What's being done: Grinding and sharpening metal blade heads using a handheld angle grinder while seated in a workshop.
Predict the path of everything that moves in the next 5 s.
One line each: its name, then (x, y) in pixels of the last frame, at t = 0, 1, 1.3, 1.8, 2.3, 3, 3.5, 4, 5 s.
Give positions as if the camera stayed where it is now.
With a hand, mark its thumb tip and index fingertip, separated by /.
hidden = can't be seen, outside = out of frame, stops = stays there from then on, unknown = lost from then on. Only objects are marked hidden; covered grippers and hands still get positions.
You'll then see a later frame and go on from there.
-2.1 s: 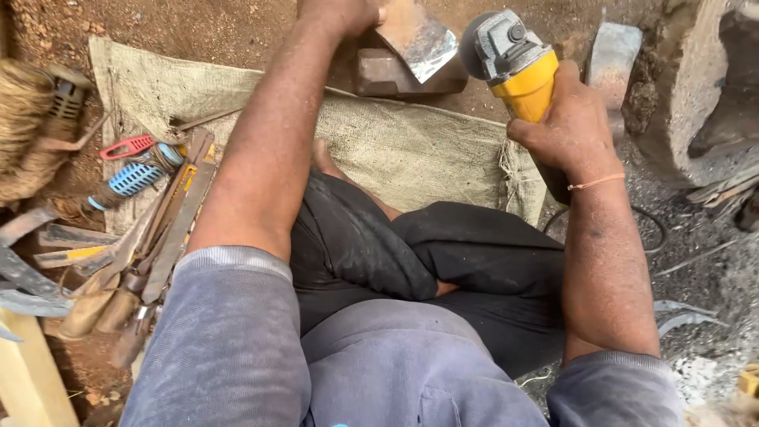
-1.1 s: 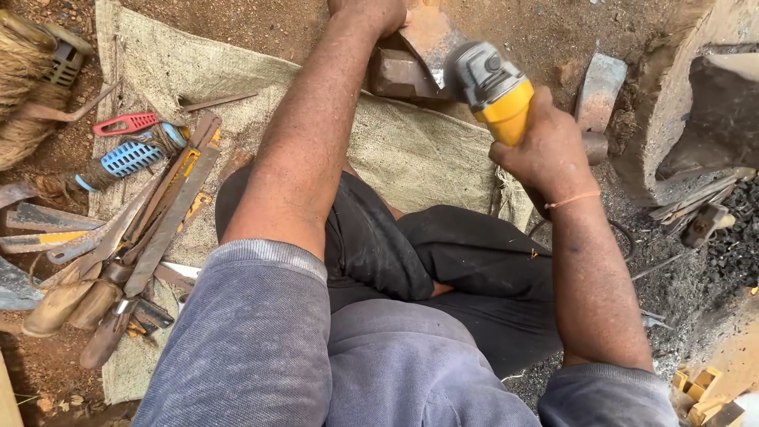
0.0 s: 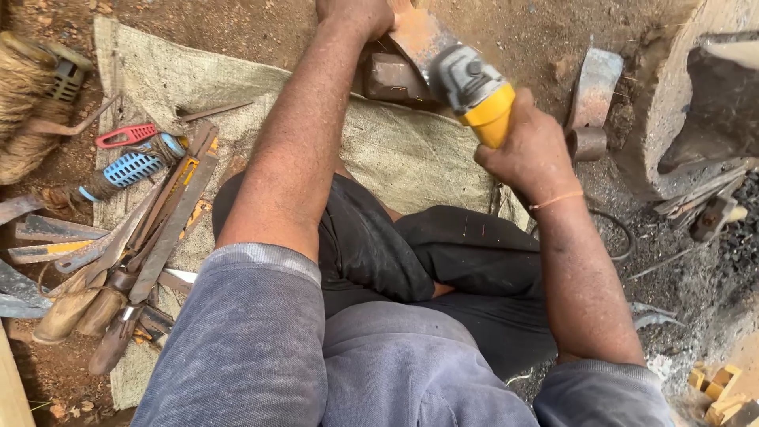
yellow angle grinder: (490, 114) (506, 99) (487, 112) (497, 108) (489, 107) (479, 115) (492, 103) (477, 111) (535, 79)
left hand: (391, 20)/(373, 11) (392, 24)/(371, 11) (392, 20)/(371, 8) (395, 18)/(369, 0) (392, 19)/outside (384, 15)/(367, 3) (390, 18)/outside (383, 16)/outside (388, 17)/outside
right hand: (484, 152)/(514, 111) (499, 134)/(528, 94) (484, 150)/(513, 104) (492, 146)/(517, 105) (485, 146)/(512, 102) (473, 150)/(502, 99) (486, 140)/(514, 103) (474, 148)/(500, 98) (520, 109)/(560, 75)

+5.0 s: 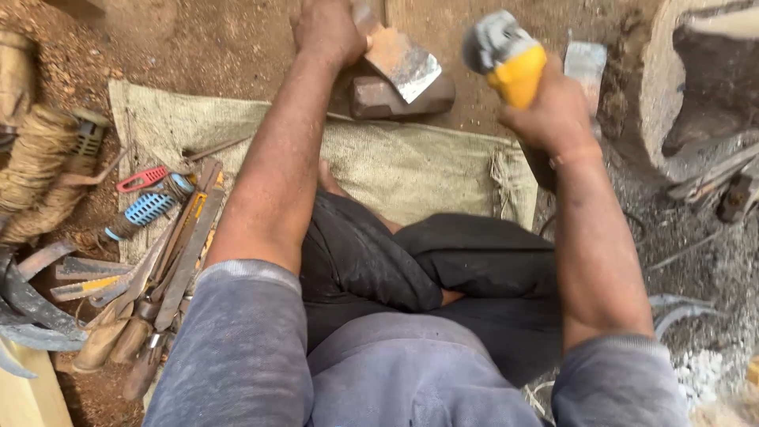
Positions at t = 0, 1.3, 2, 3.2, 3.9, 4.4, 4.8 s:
yellow angle grinder: (519, 78) (495, 91) (480, 98) (550, 97) (650, 98) (718, 94) (739, 71)
curved metal adze head: (395, 57) (384, 47) (384, 44) (370, 38) outside outside outside
curved metal adze head: (584, 76) (584, 76) (584, 76) (584, 76) (584, 76) (625, 51) (651, 25)
left hand: (372, 39)/(347, 1) (355, 13)/(337, 13) (357, 14)/(340, 18) (355, 7)/outside outside (556, 98)/(520, 89) (556, 62)/(536, 57)
right hand: (508, 109)/(544, 71) (490, 123)/(513, 82) (475, 131)/(497, 86) (527, 110)/(553, 74) (629, 91)/(672, 61) (688, 86)/(749, 59) (714, 74)/outside

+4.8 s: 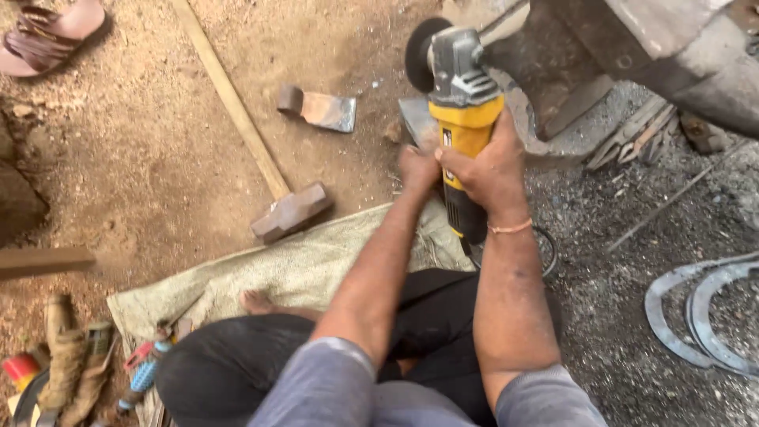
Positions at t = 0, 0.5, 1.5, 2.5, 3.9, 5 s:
yellow angle grinder: (464, 130) (372, 200) (316, 205) (318, 202) (357, 216) (382, 208)
curved metal adze head: (419, 126) (232, 221) (258, 229) (264, 225) (241, 246) (256, 251)
left hand: (441, 147)/(429, 152) (222, 238)/(225, 236) (266, 234)/(265, 236) (271, 239)/(269, 231) (234, 233)/(237, 236) (250, 269)/(246, 233)
right hand: (444, 146)/(477, 96) (353, 211)/(366, 169) (324, 230)/(325, 188) (325, 231)/(330, 191) (355, 238)/(360, 199) (376, 235)/(380, 195)

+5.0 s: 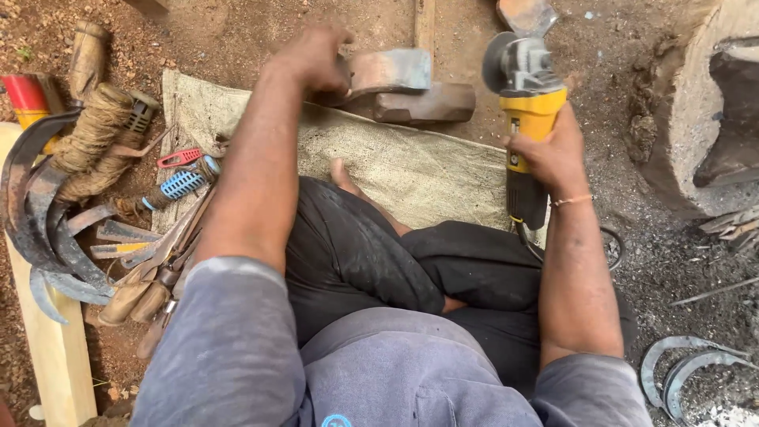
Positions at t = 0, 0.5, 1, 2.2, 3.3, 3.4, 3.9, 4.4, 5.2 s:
yellow angle grinder: (531, 121) (549, 118) (542, 148) (485, 178) (505, 166) (515, 160) (593, 141) (663, 137) (696, 205)
curved metal adze head: (379, 71) (415, 55) (423, 89) (422, 88) (422, 86) (421, 89) (434, 89) (404, 68) (434, 112)
left hand: (335, 85)/(350, 40) (388, 81)/(401, 36) (392, 73)/(406, 56) (381, 58)/(371, 63) (383, 60)/(367, 51) (386, 62)/(371, 47) (396, 92)/(433, 52) (380, 87)/(392, 55) (422, 114)/(424, 98)
right hand: (504, 143)/(535, 106) (522, 138)/(551, 92) (521, 153)/(550, 130) (476, 189)/(493, 154) (489, 178)/(511, 144) (497, 169)/(521, 146) (556, 141)/(607, 115) (618, 144)/(691, 115) (639, 219)/(718, 180)

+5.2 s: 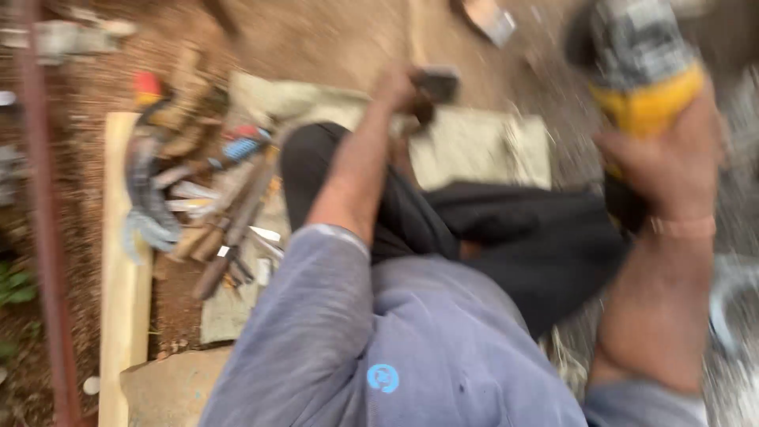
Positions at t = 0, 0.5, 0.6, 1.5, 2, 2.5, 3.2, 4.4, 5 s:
yellow angle grinder: (640, 113) (578, 111) (572, 105) (534, 108) (519, 105) (513, 101) (562, 117) (522, 96) (632, 80)
left hand: (427, 100)/(428, 87) (448, 148)/(429, 138) (494, 164)/(493, 154) (521, 108)/(553, 114) (506, 109)/(545, 111) (503, 108)/(539, 106) (550, 118)/(580, 126) (509, 101)/(544, 96) (440, 116)/(417, 100)
right hand: (596, 134)/(655, 88) (557, 126)/(586, 81) (551, 126)/(576, 83) (521, 132)/(556, 94) (509, 133)/(536, 91) (506, 131)/(535, 86) (541, 135)/(569, 96) (514, 126)/(543, 81) (596, 104)/(643, 63)

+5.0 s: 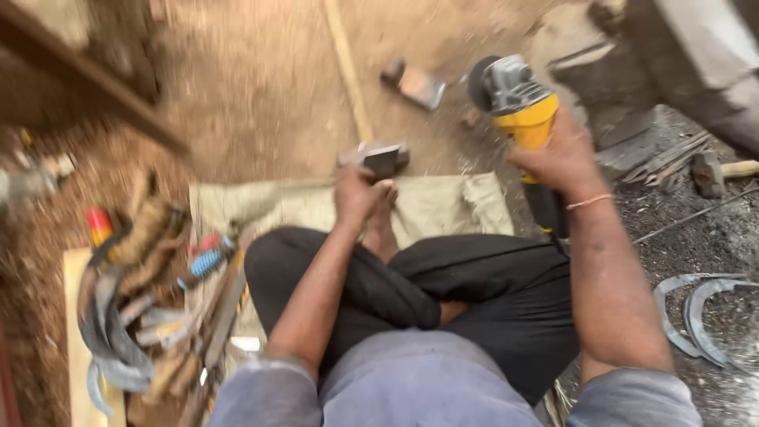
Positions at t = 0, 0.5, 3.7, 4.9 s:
yellow angle grinder: (529, 126) (508, 104) (466, 171) (459, 167)
curved metal adze head: (378, 163) (383, 146) (390, 159) hidden
left hand: (393, 185)/(369, 177) (373, 152)/(363, 143) (374, 141)/(359, 147) unknown
right hand: (508, 150)/(533, 111) (494, 120)/(527, 88) (471, 196)/(478, 159) (466, 190)/(472, 155)

